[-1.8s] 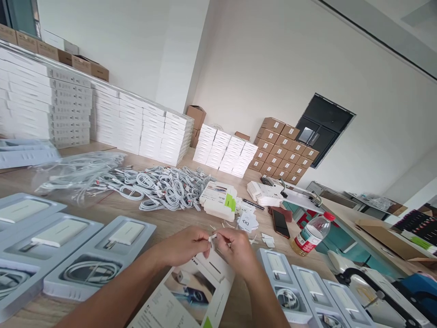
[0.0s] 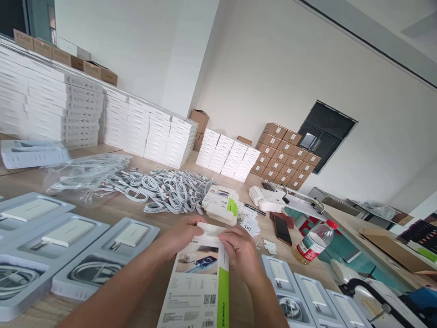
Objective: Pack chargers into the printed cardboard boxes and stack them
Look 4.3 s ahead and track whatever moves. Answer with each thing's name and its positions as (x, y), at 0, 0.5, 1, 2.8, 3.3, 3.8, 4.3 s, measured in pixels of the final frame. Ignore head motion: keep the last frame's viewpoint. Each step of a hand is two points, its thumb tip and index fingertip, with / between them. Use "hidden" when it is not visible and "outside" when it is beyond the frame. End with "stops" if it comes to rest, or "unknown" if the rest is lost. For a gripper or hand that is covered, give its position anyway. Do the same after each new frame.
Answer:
printed white and green charger box: (196, 279) (199, 277) (202, 277) (208, 262) (208, 243) (213, 251) (204, 269)
small white hang tab: (212, 231) (217, 238) (218, 239) hidden hidden hidden hidden
left hand: (205, 233)/(207, 231) (214, 236)/(212, 232) (215, 239)/(215, 231) (213, 226)/(231, 244) (211, 212)/(210, 208) (212, 215)/(210, 202) (218, 226)/(221, 223)
right hand: (224, 237)/(214, 241) (224, 237)/(224, 224) (225, 238)/(225, 223) (246, 224)/(241, 225) (229, 226)/(220, 222) (237, 231)/(238, 208) (237, 226)/(234, 221)

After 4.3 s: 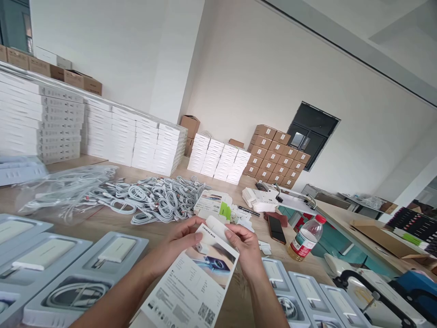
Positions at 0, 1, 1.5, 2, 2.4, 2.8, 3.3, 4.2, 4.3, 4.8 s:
printed white and green charger box: (194, 280) (191, 286) (193, 273) (187, 284) (192, 292) (195, 290) (198, 262) (204, 245) (204, 244) (208, 234)
small white hang tab: hidden (223, 238) (217, 225) (219, 238) (222, 240) (218, 230) (213, 220) hidden hidden hidden
small white paper leaflet: hidden hidden hidden hidden hidden hidden hidden (236, 232) (237, 233) (251, 227)
left hand: (206, 233)/(210, 229) (207, 238)/(210, 220) (201, 224)/(204, 221) (204, 232)/(207, 228) (207, 246)/(213, 240) (207, 247)/(214, 240) (202, 221)/(201, 219) (190, 218)/(186, 220) stops
right hand: (227, 231)/(225, 226) (221, 240)/(223, 243) (228, 233)/(221, 228) (218, 241)/(216, 239) (223, 243)/(219, 243) (221, 243)/(219, 244) (226, 231)/(223, 233) (236, 230)/(237, 234) (236, 229)/(238, 232) (261, 224)/(261, 221)

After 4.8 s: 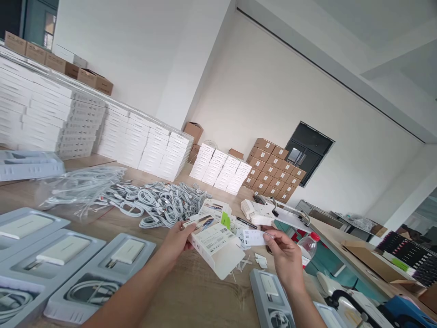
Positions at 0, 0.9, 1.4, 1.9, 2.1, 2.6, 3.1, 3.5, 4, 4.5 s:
printed white and green charger box: (213, 241) (224, 236) (222, 230) (225, 233) (226, 233) (218, 219) (221, 261) (210, 274) (204, 282) (203, 288)
small white hang tab: hidden hidden hidden (197, 229) (197, 233) (190, 230) (214, 306) (197, 320) hidden hidden
plastic tray with charger and cable: (272, 302) (272, 302) (279, 300) (274, 235) (263, 231) hidden hidden hidden hidden hidden
small white paper leaflet: (254, 238) (269, 281) (269, 281) hidden hidden hidden hidden hidden hidden hidden
left hand: (201, 223)/(194, 226) (201, 227)/(203, 225) (202, 228)/(202, 226) (213, 241)/(212, 233) (216, 245)/(215, 235) (214, 236)/(210, 220) (216, 233)/(208, 219) (215, 238)/(215, 229) (215, 247)/(219, 238) (217, 254)/(218, 244)
right hand: (264, 236)/(263, 234) (288, 318)/(265, 267) (284, 318)/(263, 265) (269, 241)/(275, 226) (259, 237)/(269, 223) (242, 225)/(253, 213) (242, 238)/(240, 228) (239, 237)/(229, 243) (231, 246)/(228, 247) (226, 251)/(225, 258)

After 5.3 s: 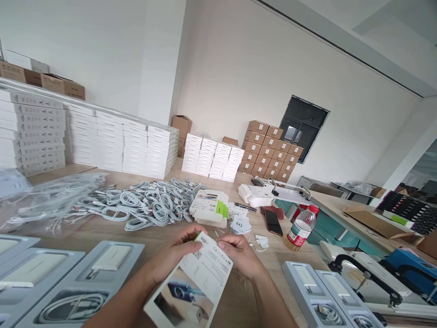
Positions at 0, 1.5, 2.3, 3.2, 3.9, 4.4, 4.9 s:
printed white and green charger box: (193, 283) (216, 243) (219, 250) outside hidden hidden hidden
left hand: (202, 244)/(206, 238) (184, 236)/(177, 216) (164, 237)/(166, 229) outside outside (153, 215)/(157, 209) (198, 250)/(200, 255)
right hand: (218, 244)/(215, 248) (231, 227)/(226, 220) (227, 232)/(223, 223) unknown

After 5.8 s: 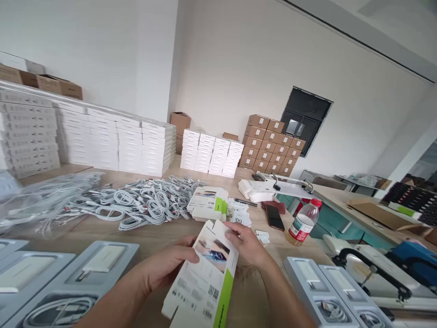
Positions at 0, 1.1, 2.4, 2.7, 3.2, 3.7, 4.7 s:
printed white and green charger box: (205, 276) hidden (192, 307) (193, 308) (190, 314) (188, 315) (186, 320)
small white hang tab: hidden hidden (232, 228) (213, 245) (207, 248) (206, 251) (206, 255)
right hand: (226, 233)/(220, 223) (218, 264)/(216, 266) (238, 221)/(236, 223) (217, 237)/(217, 237) (207, 248)/(204, 260) (209, 250)/(206, 264) (212, 252)/(208, 270)

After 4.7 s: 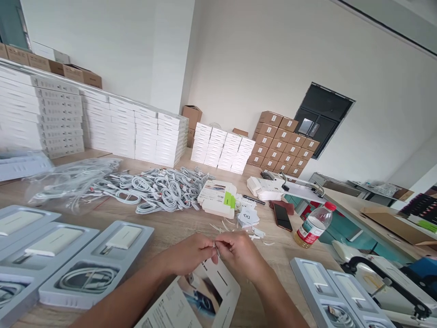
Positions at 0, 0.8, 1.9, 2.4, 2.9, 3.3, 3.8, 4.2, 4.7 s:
printed white and green charger box: (195, 301) (193, 301) (201, 280) (202, 275) (199, 275) stops
small white hang tab: (215, 244) (214, 246) (224, 228) (216, 230) (214, 230) (212, 227) (217, 233) (219, 234) hidden
left hand: (217, 250)/(215, 265) (215, 253)/(214, 268) (210, 238)/(212, 227) (208, 233)/(208, 228) (206, 232)/(206, 226) (209, 228)/(208, 223) (213, 231)/(216, 223) (213, 231)/(214, 223) (210, 226)/(206, 230)
right hand: (221, 242)/(217, 258) (224, 248)/(219, 263) (231, 226)/(229, 228) (228, 230)/(221, 232) (227, 231)/(220, 233) (226, 232)/(217, 235) (226, 235)/(224, 216) (225, 232)/(225, 217) (223, 231)/(226, 221)

